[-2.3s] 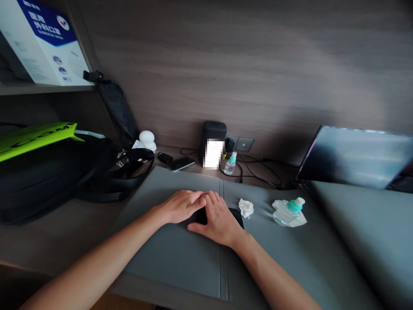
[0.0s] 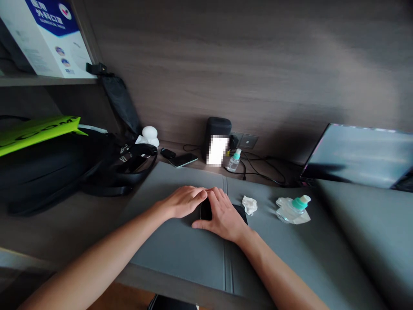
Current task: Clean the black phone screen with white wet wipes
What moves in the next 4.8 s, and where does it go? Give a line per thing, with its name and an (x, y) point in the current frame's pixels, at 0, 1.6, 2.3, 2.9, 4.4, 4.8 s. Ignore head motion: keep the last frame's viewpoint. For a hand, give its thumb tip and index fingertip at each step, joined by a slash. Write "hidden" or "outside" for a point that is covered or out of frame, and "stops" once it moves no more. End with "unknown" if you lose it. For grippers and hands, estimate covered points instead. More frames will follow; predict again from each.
large white tissue: (142, 140) (142, 140) (175, 157) (214, 175) hidden (126, 156)
left hand: (208, 192)/(208, 201) (188, 157)/(186, 152) unknown
right hand: (192, 226)/(200, 201) (228, 195)/(232, 176) (220, 204)/(220, 186) (237, 190)/(231, 176) (250, 190)/(247, 189) (249, 205)/(243, 201)

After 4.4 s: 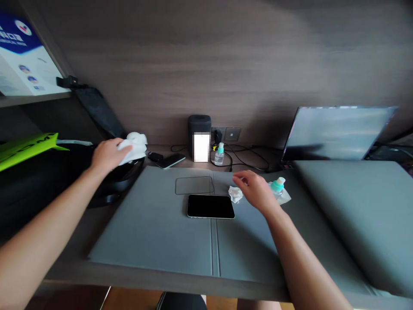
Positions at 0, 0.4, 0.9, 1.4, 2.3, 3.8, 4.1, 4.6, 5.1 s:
small white wet wipe: (236, 194) (232, 194) (220, 190) (196, 200) (193, 209) (192, 208) (195, 204) (205, 203) (227, 204)
right hand: (232, 179)/(230, 178) (235, 193)/(230, 191) (223, 188)/(220, 188) (198, 209)/(192, 203) (195, 208)/(194, 211) (196, 209)/(196, 211) (199, 205)/(199, 208) (209, 203)/(208, 207) (223, 200)/(223, 205)

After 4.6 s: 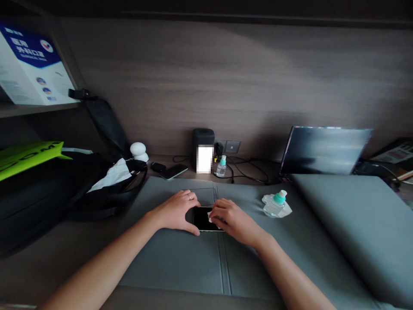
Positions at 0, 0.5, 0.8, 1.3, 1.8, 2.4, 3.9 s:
small white wet wipe: (210, 216) (232, 216) (233, 216) (229, 218) (222, 223) (218, 223) (202, 220)
right hand: (214, 216)/(213, 220) (227, 213)/(227, 218) (229, 213)/(229, 218) (227, 216)/(226, 221) (221, 218)/(221, 223) (221, 221)/(219, 227) (204, 221)/(199, 223)

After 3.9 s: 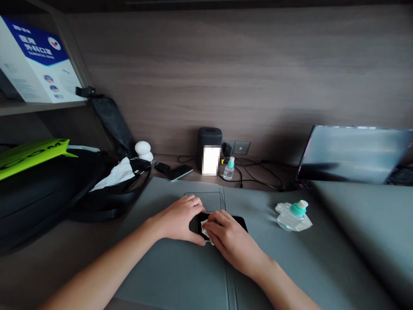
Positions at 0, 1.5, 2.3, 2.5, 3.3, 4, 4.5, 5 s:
small white wet wipe: (206, 230) (199, 226) (204, 227) (213, 226) (207, 230) (225, 230) (231, 226) (230, 225)
right hand: (209, 232)/(203, 233) (200, 253)/(195, 231) (206, 256)/(201, 241) (209, 251)/(202, 238) (209, 252)/(203, 238) (216, 236)/(214, 229) (225, 226)/(220, 222) (234, 223)/(228, 225)

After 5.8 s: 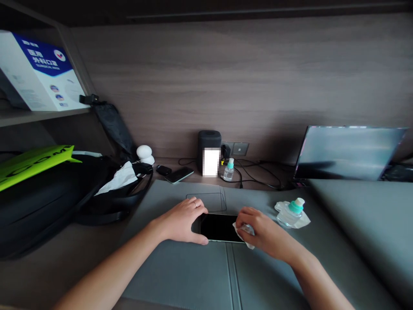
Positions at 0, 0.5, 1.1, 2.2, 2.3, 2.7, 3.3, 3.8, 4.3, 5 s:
small white wet wipe: (244, 234) (241, 240) (243, 241) (222, 224) (222, 225) (222, 222) (222, 219) (221, 224) (217, 222) (217, 218)
right hand: (239, 228)/(239, 233) (234, 228)/(237, 236) (233, 228)/(239, 237) (223, 240)/(214, 224) (225, 238)/(215, 225) (230, 228)/(218, 222) (228, 222)/(223, 223) (228, 221)/(222, 223) (224, 219)/(217, 222) (219, 223)/(213, 220)

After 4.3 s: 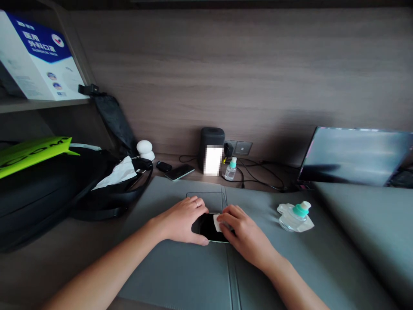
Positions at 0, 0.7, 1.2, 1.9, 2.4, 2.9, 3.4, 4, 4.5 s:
small white wet wipe: (218, 222) (218, 218) (208, 223) (208, 224) (211, 228) (237, 232) (226, 219) (216, 233) (233, 225)
left hand: (207, 243)/(210, 216) (207, 243)/(210, 216) (207, 243)/(209, 218) (205, 246)/(209, 218) (206, 248)/(210, 216) (206, 249)/(210, 214) (207, 245)/(210, 215) (208, 253)/(210, 216) (208, 249)/(211, 216)
right hand: (225, 220)/(219, 222) (220, 224)/(214, 220) (212, 228)/(208, 224) (211, 228)/(207, 228) (215, 233)/(209, 232) (241, 234)/(236, 238) (228, 218)/(223, 221) (221, 239)/(214, 240) (236, 225)/(231, 228)

